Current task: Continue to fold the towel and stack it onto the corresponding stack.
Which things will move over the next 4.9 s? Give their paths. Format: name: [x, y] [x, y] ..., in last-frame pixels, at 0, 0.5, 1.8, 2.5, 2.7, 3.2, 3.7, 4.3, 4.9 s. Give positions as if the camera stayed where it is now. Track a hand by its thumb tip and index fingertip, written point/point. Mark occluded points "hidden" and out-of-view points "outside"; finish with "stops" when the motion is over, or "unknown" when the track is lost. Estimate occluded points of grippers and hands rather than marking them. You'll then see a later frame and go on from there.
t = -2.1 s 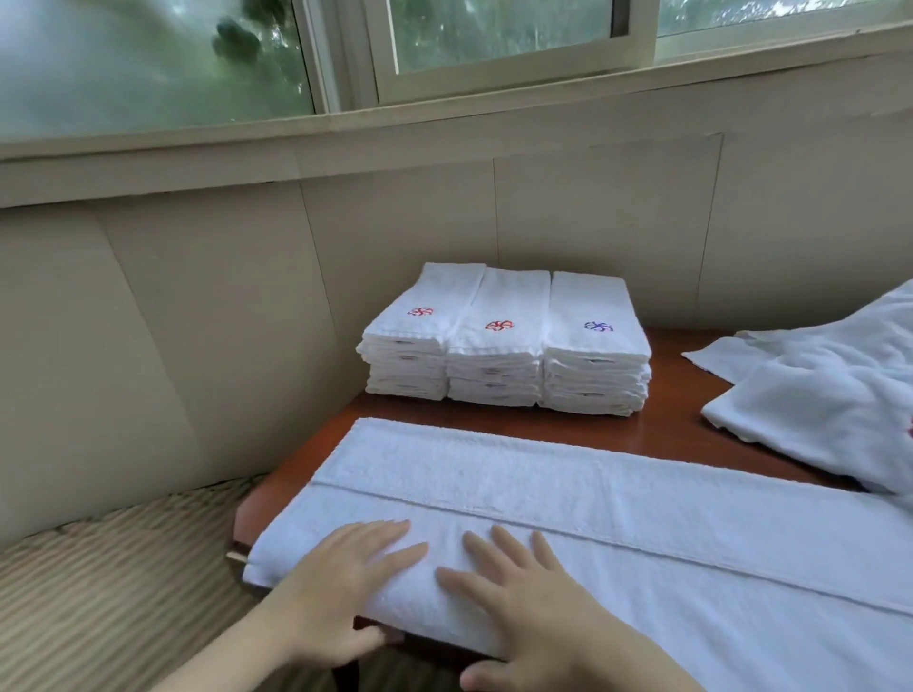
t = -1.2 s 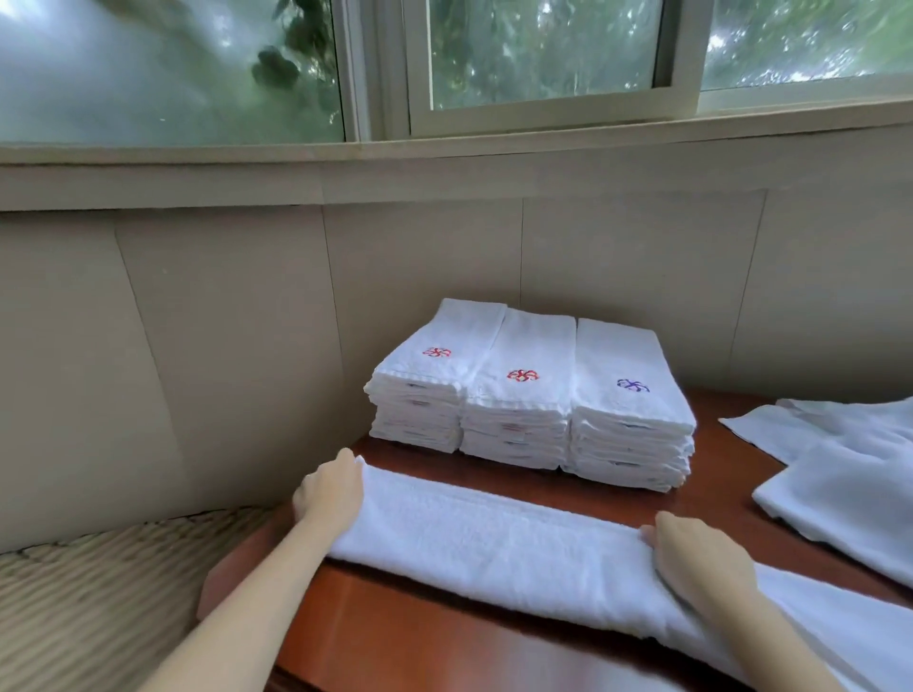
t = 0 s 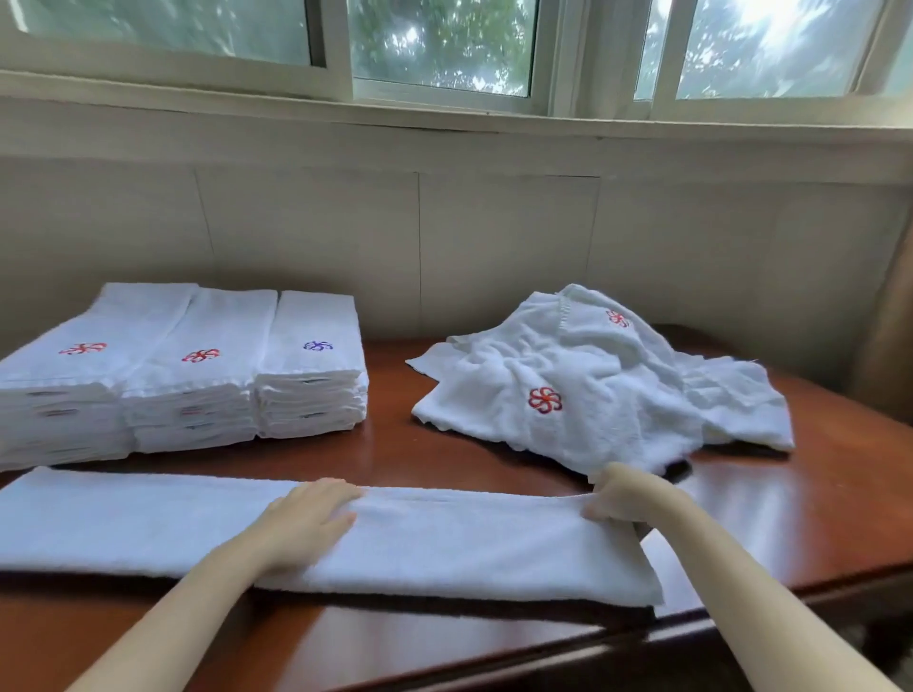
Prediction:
white towel with blue flower emblem: [328, 539] [342, 536] [368, 527] [379, 527] [382, 526] [447, 512] [476, 524] [468, 526] [460, 522]
left hand: [354, 506]/[367, 483] [308, 493]/[302, 492] [155, 506]/[165, 476] [54, 488]/[42, 496] [217, 423]/[200, 387] [352, 488]/[364, 455] [381, 482]/[356, 464] [354, 484]/[317, 490] [359, 490]/[312, 505]
right hand: [588, 508]/[596, 509] [609, 493]/[603, 503] [230, 535]/[270, 481] [254, 554]/[256, 509] [387, 430]/[351, 458] [505, 466]/[496, 457] [613, 515]/[615, 508] [419, 507]/[434, 484] [541, 494]/[548, 487]

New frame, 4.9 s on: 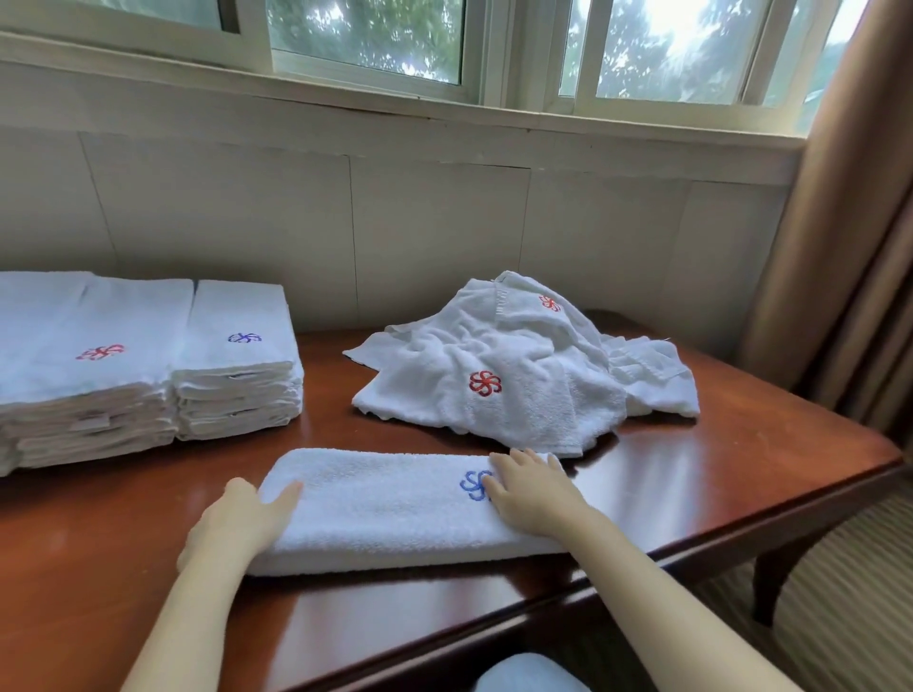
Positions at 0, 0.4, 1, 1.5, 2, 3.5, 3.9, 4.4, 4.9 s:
white towel with blue flower emblem: [407, 508] [382, 531] [334, 534] [156, 383] [127, 306] [186, 278] [229, 317] [226, 318] [226, 310]
left hand: [299, 484]/[246, 505] [199, 469]/[131, 494] [265, 500]/[251, 459] [78, 314]/[46, 248] [84, 337]/[65, 348] [141, 305]/[141, 278] [190, 339]/[193, 322] [193, 339]/[188, 343] [215, 366]/[193, 331]
right hand: [484, 472]/[491, 465] [387, 488]/[400, 458] [333, 478]/[305, 479] [190, 341]/[155, 293] [165, 309]/[173, 320] [212, 254]/[202, 216] [242, 306]/[241, 288] [243, 293]/[240, 282] [203, 331]/[202, 319]

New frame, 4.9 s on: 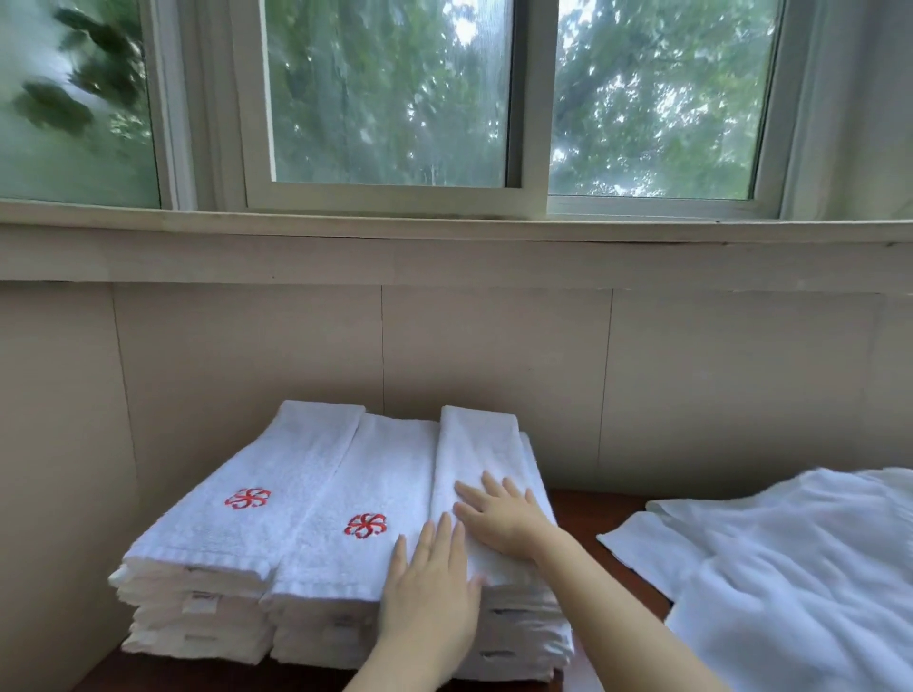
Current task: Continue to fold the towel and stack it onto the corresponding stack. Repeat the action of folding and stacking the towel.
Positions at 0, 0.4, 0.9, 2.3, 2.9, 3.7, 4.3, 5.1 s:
white towel with red flower emblem: [799, 614] [799, 614] outside outside outside hidden outside outside
left hand: [471, 567]/[452, 508] outside/[525, 608] outside outside outside outside [113, 357]/[109, 367] outside
right hand: [458, 504]/[455, 481] [679, 634]/[657, 568] outside outside outside outside [798, 506]/[812, 515] outside

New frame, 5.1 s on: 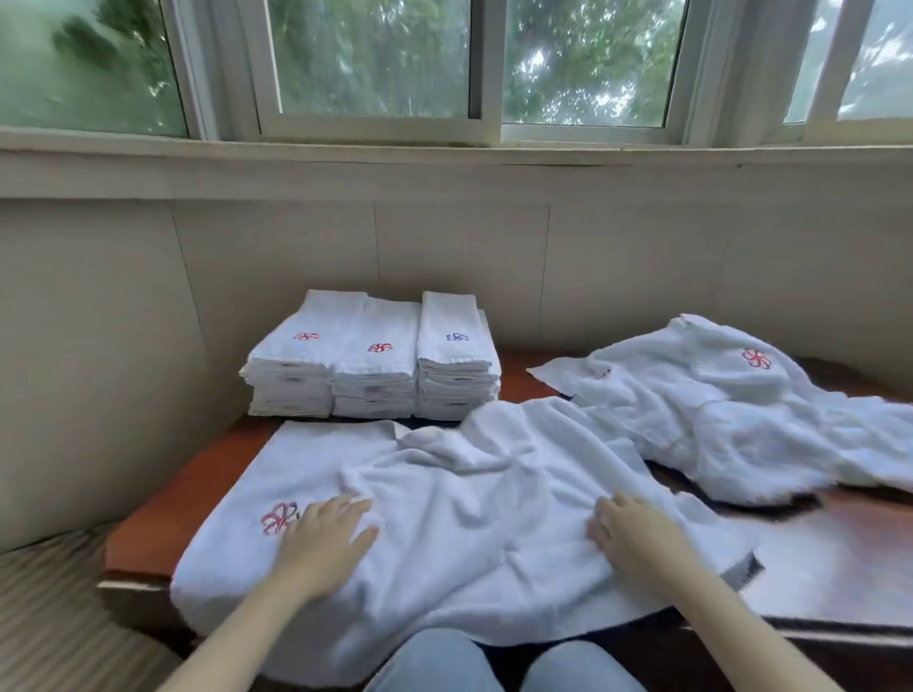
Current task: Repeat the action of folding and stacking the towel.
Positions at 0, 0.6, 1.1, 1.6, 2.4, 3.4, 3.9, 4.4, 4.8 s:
white towel with red flower emblem: [464, 528] [447, 546] [431, 535] [432, 509] [446, 521] [504, 501] [503, 519] [501, 515] [496, 516]
left hand: [376, 527]/[371, 496] [322, 456]/[333, 445] [291, 448]/[286, 450] [266, 435]/[280, 425] [263, 471]/[280, 470] [579, 453]/[607, 440] [589, 483]/[607, 481] [560, 486]/[540, 444] [534, 475]/[521, 448]
right hand: [587, 520]/[596, 519] [534, 478]/[527, 475] [536, 473]/[554, 470] [564, 426]/[564, 416] [544, 509]/[531, 478] [651, 473]/[642, 467] [704, 455]/[703, 448] [677, 426]/[689, 420] [731, 450]/[731, 427]

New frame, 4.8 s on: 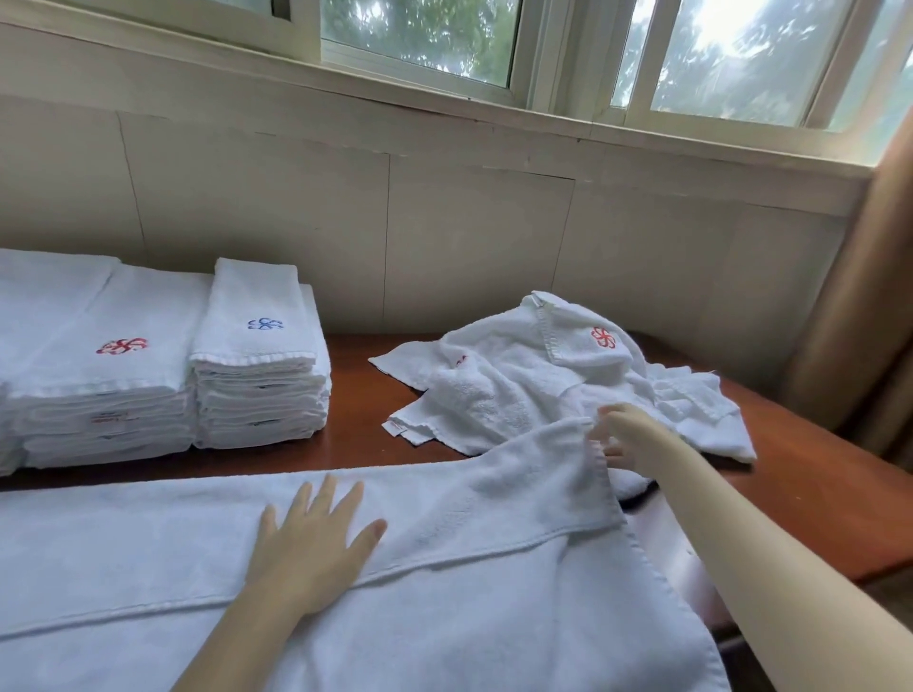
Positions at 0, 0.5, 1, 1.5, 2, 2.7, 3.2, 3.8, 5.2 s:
white towel with red flower emblem: [328, 578] [334, 579] [320, 575] [277, 599] [277, 599] [281, 583] [250, 525] [276, 523] [290, 603]
left hand: [379, 514]/[361, 474] [381, 513]/[351, 469] [381, 515]/[354, 472] outside outside outside outside outside [156, 542]/[157, 499]
right hand: [594, 442]/[591, 415] [606, 448]/[598, 448] [536, 479]/[535, 472] [377, 489]/[376, 464] [237, 509]/[244, 490] outside/[124, 688] [296, 457]/[305, 469] [305, 456]/[312, 470] [597, 588]/[579, 591]

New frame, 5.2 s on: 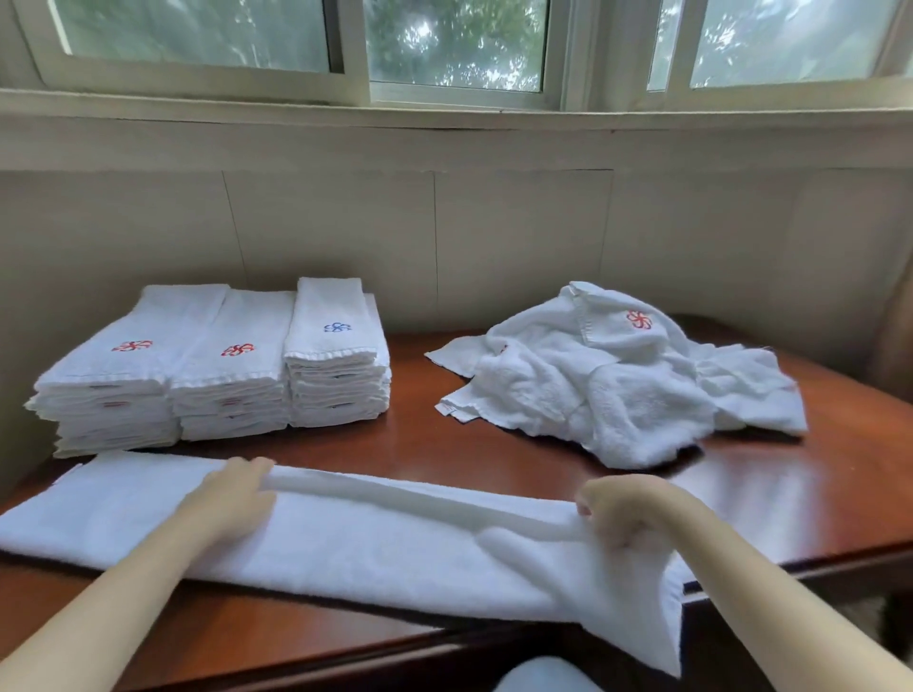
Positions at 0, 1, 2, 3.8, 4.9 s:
white towel with red flower emblem: [364, 539] [361, 529] [357, 527] [352, 516] [355, 505]
left hand: [268, 489]/[266, 460] [386, 479]/[384, 464] [188, 481]/[171, 471] [86, 477]/[64, 463] outside
right hand: [613, 532]/[600, 537] [619, 450]/[610, 434] [458, 475]/[454, 456] [267, 526]/[280, 477] [265, 520]/[273, 484]

